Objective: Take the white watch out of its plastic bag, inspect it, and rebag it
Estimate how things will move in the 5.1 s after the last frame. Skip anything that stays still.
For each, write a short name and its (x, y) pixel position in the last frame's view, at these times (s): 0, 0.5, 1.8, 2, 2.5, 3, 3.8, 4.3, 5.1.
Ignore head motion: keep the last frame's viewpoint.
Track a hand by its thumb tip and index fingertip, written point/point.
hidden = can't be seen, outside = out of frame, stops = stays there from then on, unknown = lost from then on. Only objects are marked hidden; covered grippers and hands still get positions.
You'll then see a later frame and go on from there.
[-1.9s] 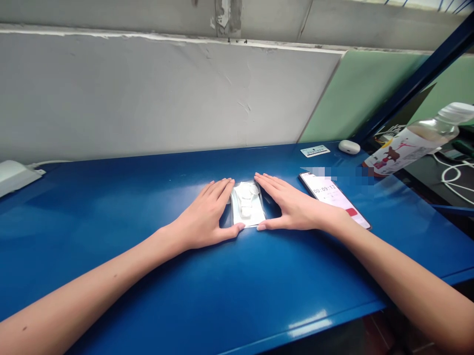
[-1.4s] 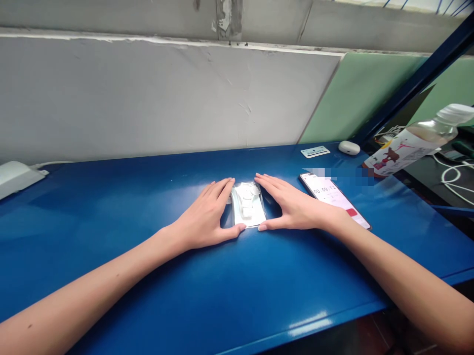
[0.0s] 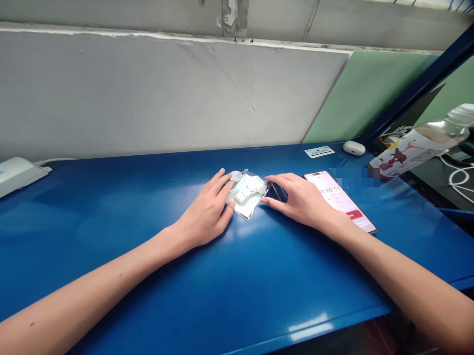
white wristwatch: (251, 188) (252, 197) (254, 198) (252, 199) hidden hidden hidden hidden hidden
left hand: (235, 204)/(237, 182) (243, 213)/(238, 183) (237, 220)/(232, 186) (235, 217)/(236, 190) (231, 213)/(230, 172) (237, 221)/(231, 189) (237, 223)/(232, 190) (236, 221)/(235, 191) (236, 220)/(237, 193)
right hand: (263, 200)/(264, 181) (264, 208)/(257, 181) (265, 220)/(256, 183) (265, 209)/(253, 192) (264, 191)/(258, 185) (262, 216)/(256, 183) (262, 217)/(260, 181) (270, 222)/(261, 182) (264, 199)/(254, 187)

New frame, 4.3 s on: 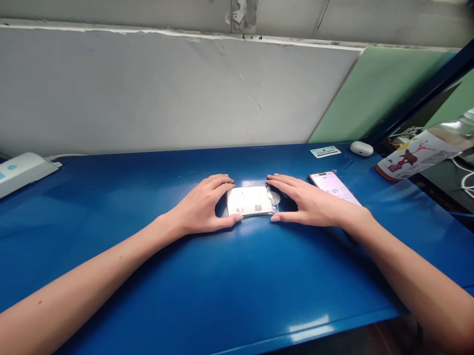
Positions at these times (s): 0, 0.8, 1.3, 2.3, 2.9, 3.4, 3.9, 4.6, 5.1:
white wristwatch: hidden hidden hidden hidden hidden hidden (271, 197) (279, 198) (278, 188)
right hand: (275, 221)/(266, 181) (270, 198)/(259, 186) (278, 195)/(263, 189) (268, 205)/(261, 194) (266, 211)/(258, 201) (270, 203)/(264, 197) (275, 205)/(268, 191) (276, 207)/(272, 195) (277, 195)/(271, 187)

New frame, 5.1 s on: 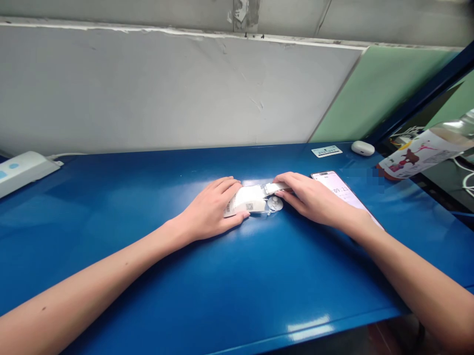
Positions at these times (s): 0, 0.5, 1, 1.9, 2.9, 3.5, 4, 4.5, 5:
white wristwatch: (280, 187) (295, 160) (296, 158) (273, 185) (241, 162) (237, 161) (244, 164) (241, 168) (241, 162)
clear plastic bag with white card: (250, 199) (249, 200) (248, 201) (261, 197) stops
left hand: (246, 215)/(245, 191) (247, 217)/(245, 190) (250, 219)/(242, 185) (255, 208)/(259, 182) (258, 190)/(271, 199) (256, 189)/(269, 199) (257, 195)/(273, 204) (254, 195)/(271, 207) (251, 191)/(268, 201)
right hand: (278, 194)/(272, 187) (302, 163)/(292, 156) (305, 163)/(299, 152) (271, 193)/(268, 180) (243, 140)/(226, 164) (236, 135)/(221, 159) (245, 137)/(220, 161) (240, 150)/(215, 170) (239, 153)/(220, 163)

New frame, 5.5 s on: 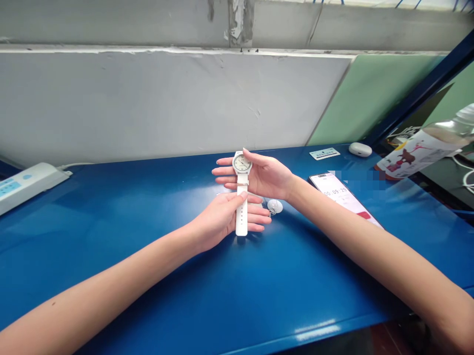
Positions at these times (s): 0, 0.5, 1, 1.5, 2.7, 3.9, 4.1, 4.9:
white wristwatch: (241, 164) (246, 162) (247, 161) (247, 160) (254, 152) (245, 168) stops
left hand: (250, 193)/(263, 203) (253, 190)/(258, 196) (252, 188)/(260, 194) (256, 192)/(263, 196) (226, 169)/(264, 190) (251, 184)/(261, 190) (252, 185)/(264, 195) (251, 185)/(262, 198)
right hand: (241, 153)/(219, 163) (248, 152)/(226, 155) (240, 145)/(233, 154) (240, 154)/(225, 157) (257, 133)/(246, 138) (235, 149)/(225, 165) (235, 148)/(223, 163) (246, 132)/(218, 157)

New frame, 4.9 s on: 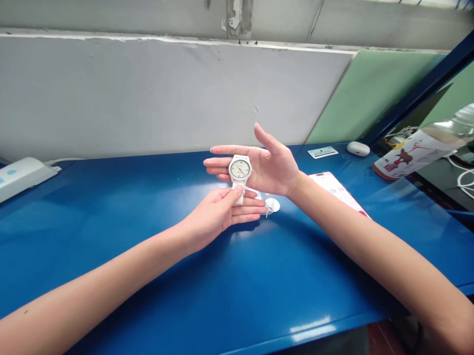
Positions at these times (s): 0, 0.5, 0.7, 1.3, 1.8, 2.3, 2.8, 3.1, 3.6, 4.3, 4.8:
white wristwatch: (240, 170) (239, 169) (237, 168) (244, 186) (257, 195) (272, 191) (265, 196) (262, 196) (261, 197) hidden hidden
clear plastic bag with white card: (256, 197) (256, 197) (256, 197) (256, 197) (249, 204) stops
left hand: (247, 184)/(259, 197) (248, 185)/(262, 196) (250, 185)/(264, 196) (240, 195)/(247, 189) (249, 212)/(248, 186) (247, 211)/(248, 191) (249, 216)/(251, 192) (249, 215)/(248, 193) (249, 215)/(250, 193) (248, 215)/(249, 192) (249, 217)/(247, 189)
right hand: (242, 128)/(213, 155) (247, 119)/(214, 155) (249, 120)/(215, 158) (253, 195)/(236, 184) (271, 202)/(259, 190) (287, 198)/(275, 190) (273, 205)/(259, 198) (276, 203)/(266, 200) (273, 210)/(262, 196) (265, 234)/(253, 202) (270, 209)/(264, 207)

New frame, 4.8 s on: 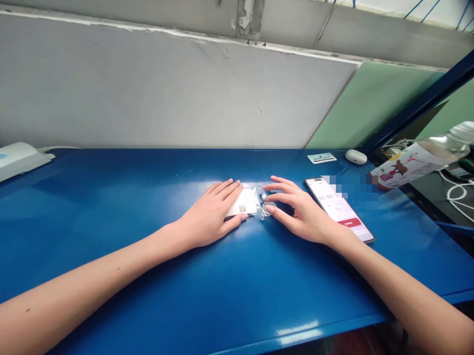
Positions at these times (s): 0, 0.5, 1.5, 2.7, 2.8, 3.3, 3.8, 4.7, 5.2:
white wristwatch: hidden hidden hidden hidden hidden (261, 198) (251, 199) (243, 195) (245, 196)
clear plastic bag with white card: (244, 201) (243, 201) (244, 202) (250, 203) (251, 204) (261, 206) (253, 207) (243, 201) (244, 203)
left hand: (246, 217)/(246, 189) (247, 217)/(246, 190) (247, 216)/(245, 189) (247, 218)/(253, 193) (245, 216)/(252, 192) (249, 232)/(246, 174) (248, 231)/(243, 183) (239, 224)/(234, 180) (239, 226)/(235, 181)
right hand: (268, 211)/(262, 208) (264, 217)/(252, 199) (257, 223)/(251, 198) (269, 201)/(257, 194) (273, 200)/(263, 197) (271, 181)/(267, 178) (260, 196)/(253, 180) (247, 215)/(247, 178) (248, 216)/(249, 178)

